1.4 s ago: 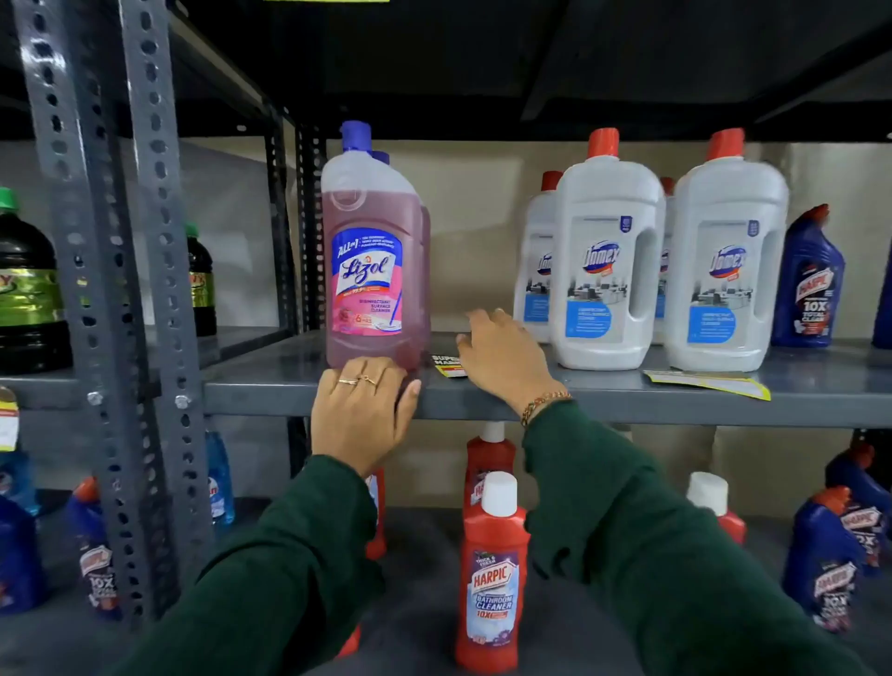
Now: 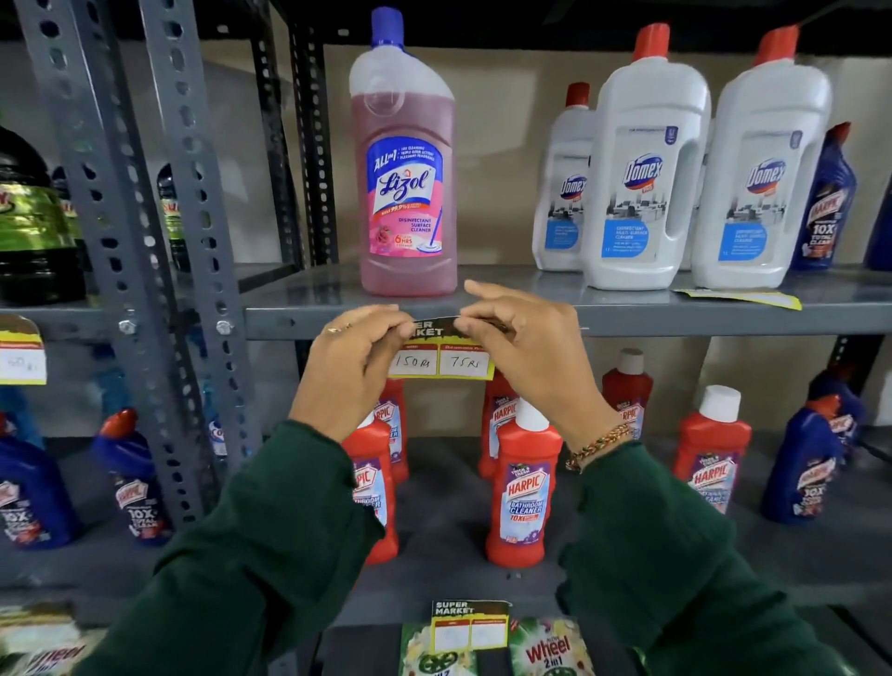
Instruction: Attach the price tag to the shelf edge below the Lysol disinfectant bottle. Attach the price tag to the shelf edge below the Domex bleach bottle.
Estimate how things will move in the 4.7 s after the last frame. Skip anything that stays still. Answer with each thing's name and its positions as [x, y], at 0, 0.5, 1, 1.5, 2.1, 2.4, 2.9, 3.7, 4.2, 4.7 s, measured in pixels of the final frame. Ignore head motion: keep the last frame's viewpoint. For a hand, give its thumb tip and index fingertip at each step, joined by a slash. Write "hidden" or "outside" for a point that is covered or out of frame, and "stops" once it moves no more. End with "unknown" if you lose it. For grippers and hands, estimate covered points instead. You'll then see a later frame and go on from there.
yellow price tag marked 150/75: [440, 350] [433, 369] [433, 369] [430, 350] stops
yellow price tag marked 200/160: [739, 297] [739, 297] [739, 297] [739, 297] [739, 297] [739, 297] [739, 297] [721, 295] [759, 330] [736, 359]
left hand: [404, 324]/[409, 323] [409, 342]/[405, 345] [412, 339]/[398, 349] [407, 315]/[398, 325] [413, 302]/[407, 283] [388, 298]/[391, 279] [357, 307]/[363, 264] [667, 287]/[643, 312] [749, 300]/[715, 300] [720, 328]/[713, 340]
right hand: [465, 323]/[464, 310] [457, 333]/[464, 344] [454, 334]/[466, 342] [454, 312]/[463, 322] [444, 308]/[479, 302] [466, 301]/[478, 300] [522, 296]/[506, 285] [755, 281]/[766, 266] [789, 303]/[778, 291] [760, 326]/[766, 331]

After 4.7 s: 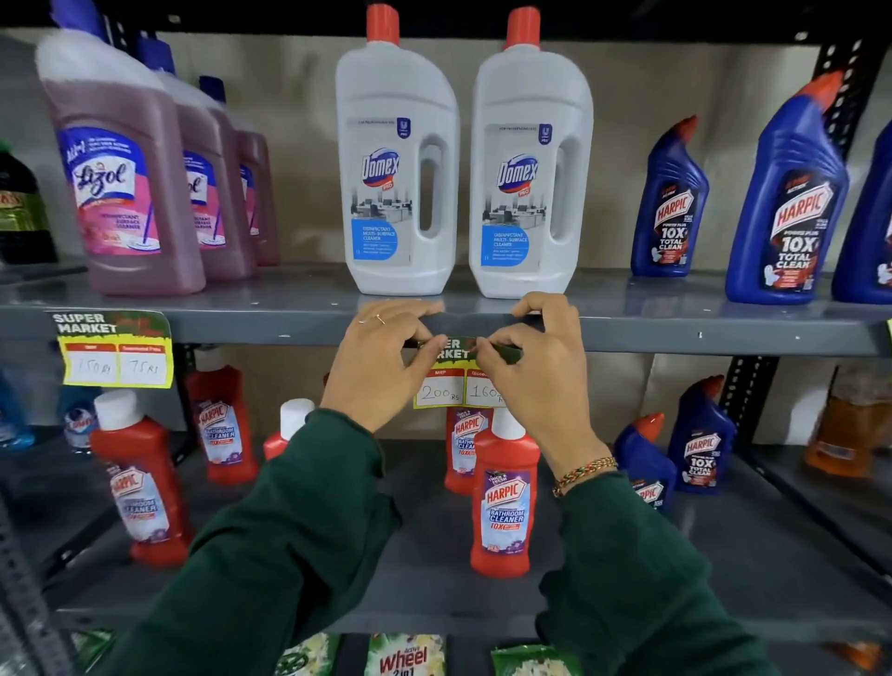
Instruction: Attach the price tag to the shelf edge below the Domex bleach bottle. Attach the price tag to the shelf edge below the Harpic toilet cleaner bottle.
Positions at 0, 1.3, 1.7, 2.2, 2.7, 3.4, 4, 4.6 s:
yellow price tag marked 200/160: [464, 374] [465, 350] [464, 349] [436, 349] stops
yellow price tag marked 120/100: outside outside outside outside outside outside [876, 392] [881, 361]
left hand: [439, 340]/[427, 352] [423, 305]/[420, 310] [399, 304]/[409, 297] [680, 291]/[675, 278] [813, 328]/[762, 318] [870, 339]/[850, 342] [860, 356]/[850, 368] [859, 326]/[860, 336]
right hand: [482, 339]/[493, 345] [489, 310]/[507, 320] [520, 326]/[515, 310] [771, 308]/[759, 270] outside outside outside outside

